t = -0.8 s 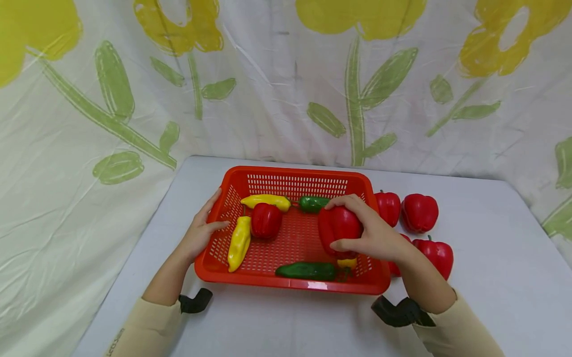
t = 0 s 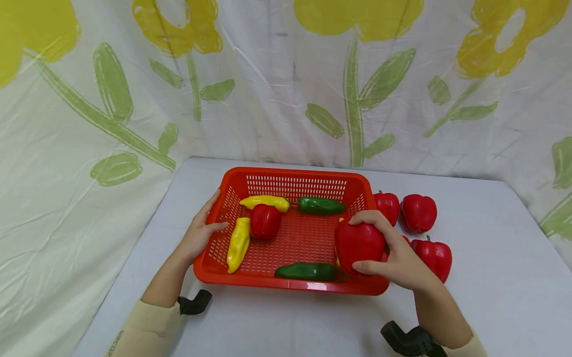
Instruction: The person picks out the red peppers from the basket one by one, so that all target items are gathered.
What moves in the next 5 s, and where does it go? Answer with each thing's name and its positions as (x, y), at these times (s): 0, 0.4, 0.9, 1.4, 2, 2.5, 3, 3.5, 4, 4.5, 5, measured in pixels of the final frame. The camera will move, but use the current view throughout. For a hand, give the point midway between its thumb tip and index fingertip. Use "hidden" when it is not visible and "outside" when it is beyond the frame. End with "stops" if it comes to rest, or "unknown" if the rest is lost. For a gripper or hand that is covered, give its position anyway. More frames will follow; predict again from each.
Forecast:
red bell pepper: (359, 248) (374, 263) (393, 281) (411, 295) (419, 310) (413, 315) (403, 319) stops
right hand: (350, 245) (365, 260) (384, 274) (403, 289) (414, 299) (407, 303) (392, 303) (388, 303) (391, 304) (391, 306) (393, 301)

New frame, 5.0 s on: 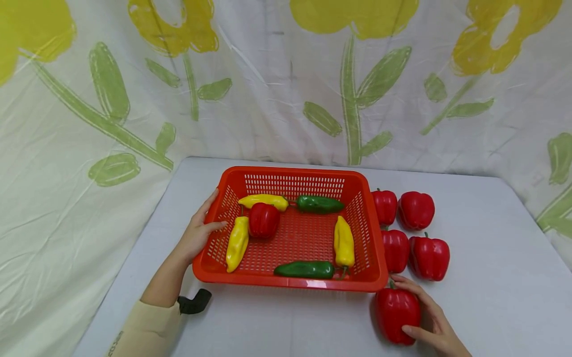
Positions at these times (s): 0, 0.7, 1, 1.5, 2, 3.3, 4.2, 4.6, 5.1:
right hand: (392, 297) (406, 286) (399, 268) (383, 240) (364, 223) (314, 194) (279, 191) (265, 197) (253, 206)

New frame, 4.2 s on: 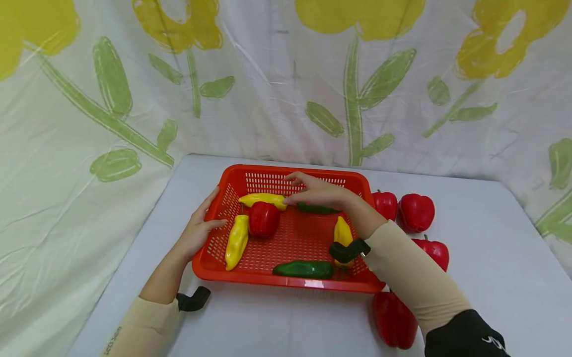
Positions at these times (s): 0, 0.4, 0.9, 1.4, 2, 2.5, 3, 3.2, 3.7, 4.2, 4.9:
red bell pepper: (264, 219) (264, 219) (264, 219) (263, 221) (261, 221) (261, 221) (263, 221) (264, 221) (274, 215) (285, 208) (306, 210)
right hand: (280, 190) (266, 196) (254, 205) (244, 216) (244, 227) (242, 225) (244, 227) (245, 226) (256, 217) (268, 210) (290, 209)

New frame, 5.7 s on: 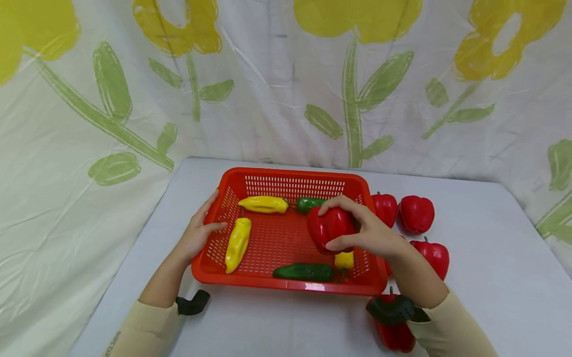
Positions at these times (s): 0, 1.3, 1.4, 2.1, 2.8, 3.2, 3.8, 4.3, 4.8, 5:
red bell pepper: (332, 229) (387, 258) (392, 259) (412, 283) (432, 299) (444, 307) (451, 317) (455, 322) (447, 321) (446, 321)
right hand: (320, 229) (381, 261) (386, 263) (408, 286) (428, 298) (443, 299) (450, 303) (454, 308) (443, 306) (443, 304)

